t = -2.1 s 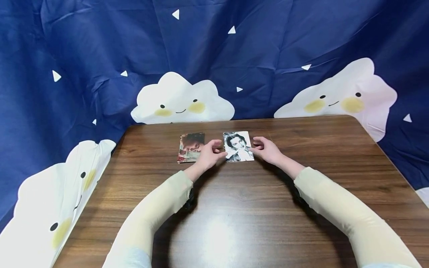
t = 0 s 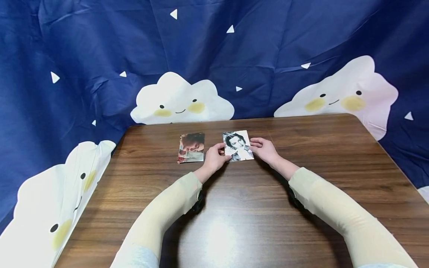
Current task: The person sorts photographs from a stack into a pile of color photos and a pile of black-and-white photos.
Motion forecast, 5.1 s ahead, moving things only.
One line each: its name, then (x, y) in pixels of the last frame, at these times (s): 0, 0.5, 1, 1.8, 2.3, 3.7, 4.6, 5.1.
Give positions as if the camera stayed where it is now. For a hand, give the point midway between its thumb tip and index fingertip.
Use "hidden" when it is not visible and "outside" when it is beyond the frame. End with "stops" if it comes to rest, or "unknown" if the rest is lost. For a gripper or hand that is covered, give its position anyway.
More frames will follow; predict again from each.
black-and-white close-up portrait photo of a woman: (238, 146) (238, 145) (239, 145) (238, 143) (237, 143) (238, 140) (253, 138) (275, 140)
left hand: (233, 150) (233, 149) (232, 149) (233, 149) (233, 150) (232, 147) (246, 143) (268, 146)
right hand: (255, 143) (255, 143) (255, 144) (255, 144) (254, 143) (255, 141) (270, 140) (293, 142)

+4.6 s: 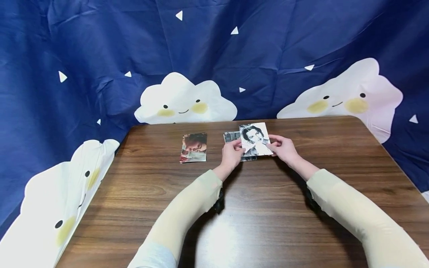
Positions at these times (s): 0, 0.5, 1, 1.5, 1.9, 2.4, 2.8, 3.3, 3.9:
black-and-white close-up portrait photo of a woman: (255, 139) (278, 141) (285, 145) stops
left hand: (248, 144) (271, 147) (278, 152) (278, 153) (275, 149) (243, 150) (232, 150) (236, 150) (237, 152)
right hand: (273, 141) (295, 144) (301, 148) (300, 148) (300, 144) (276, 142) (260, 146) (256, 147) (256, 146)

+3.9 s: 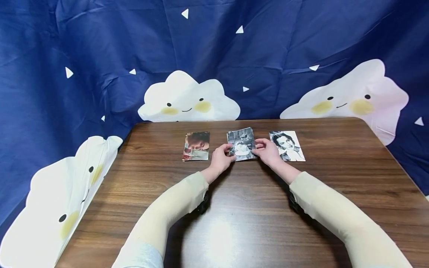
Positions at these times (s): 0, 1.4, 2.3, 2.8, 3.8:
gray photo of a figure in a white dress: (241, 144) (242, 144) (243, 143) (244, 142) (275, 139)
left hand: (239, 151) (240, 152) (238, 149) (239, 149) (269, 146)
right hand: (259, 146) (259, 148) (261, 147) (262, 145) (294, 141)

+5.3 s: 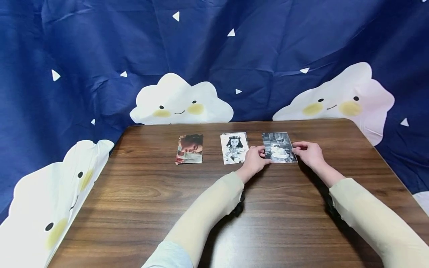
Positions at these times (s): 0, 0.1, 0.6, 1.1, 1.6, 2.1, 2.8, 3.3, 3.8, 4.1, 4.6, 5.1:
white photo of a woman with long dark hair: (235, 148) (235, 148) (235, 148) (228, 149) (232, 150) (233, 148) (232, 145) (235, 145) (251, 140) (262, 139) (276, 141) (279, 147)
left hand: (273, 153) (269, 152) (233, 150) (230, 151) (232, 150) (231, 151) (229, 149) (230, 148) (248, 148) (258, 146) (272, 148) (275, 154)
right hand: (297, 147) (295, 144) (262, 145) (252, 150) (250, 150) (250, 150) (253, 147) (256, 147) (271, 143) (282, 142) (296, 144) (298, 150)

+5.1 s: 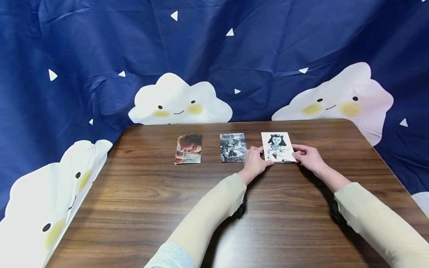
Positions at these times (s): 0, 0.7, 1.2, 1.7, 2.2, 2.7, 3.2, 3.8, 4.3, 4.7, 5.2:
dark black-and-white photo of a busy scene: (233, 147) (233, 147) (233, 147) (233, 147) (233, 147) (232, 148) (233, 146) (234, 144) (238, 142) (248, 140) (265, 140)
left hand: (274, 154) (274, 155) (262, 145) (227, 148) (228, 151) (228, 151) (228, 150) (226, 149) (234, 151) (243, 148) (259, 148)
right hand: (297, 150) (297, 151) (287, 141) (258, 145) (251, 149) (251, 150) (251, 149) (251, 146) (255, 144) (265, 141) (282, 142)

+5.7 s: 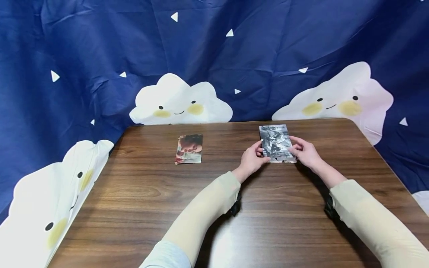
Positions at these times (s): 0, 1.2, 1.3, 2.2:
right hand: (293, 142) (296, 148) (297, 149) (292, 152)

